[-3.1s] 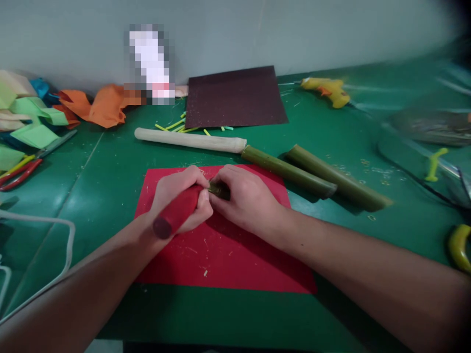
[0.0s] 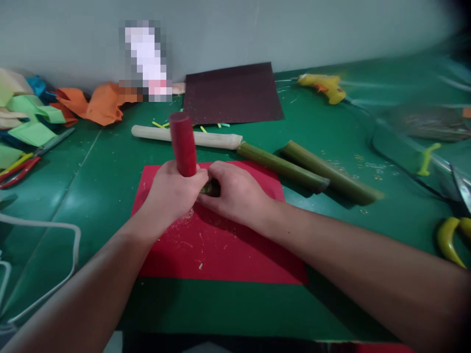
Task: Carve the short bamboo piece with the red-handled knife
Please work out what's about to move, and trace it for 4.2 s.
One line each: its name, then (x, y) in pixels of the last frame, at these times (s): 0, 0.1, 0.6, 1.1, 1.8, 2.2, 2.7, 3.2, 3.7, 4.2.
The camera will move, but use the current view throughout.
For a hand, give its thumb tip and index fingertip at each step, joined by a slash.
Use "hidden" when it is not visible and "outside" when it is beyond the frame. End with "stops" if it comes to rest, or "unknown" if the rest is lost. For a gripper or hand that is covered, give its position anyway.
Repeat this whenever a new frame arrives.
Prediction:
red-handled carving knife: (184, 147) (173, 143) (165, 134) (180, 141) (162, 140) (177, 143) (175, 141) (181, 146) (167, 140) (176, 144)
left hand: (202, 172)/(194, 181) (200, 169)/(190, 181) (200, 159)/(188, 174) (203, 170)/(192, 180) (201, 161)/(186, 178) (207, 172)/(194, 183) (206, 164)/(197, 178) (209, 172)/(196, 183) (205, 163)/(190, 179) (209, 168)/(198, 180)

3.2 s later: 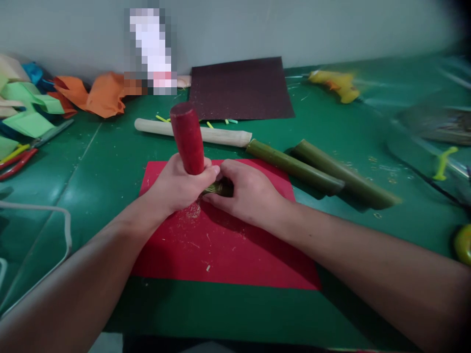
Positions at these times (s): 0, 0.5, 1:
red-handled carving knife: (189, 141) (174, 135) (184, 139)
left hand: (217, 170)/(204, 181) (214, 160)/(198, 177) (218, 165)/(206, 178)

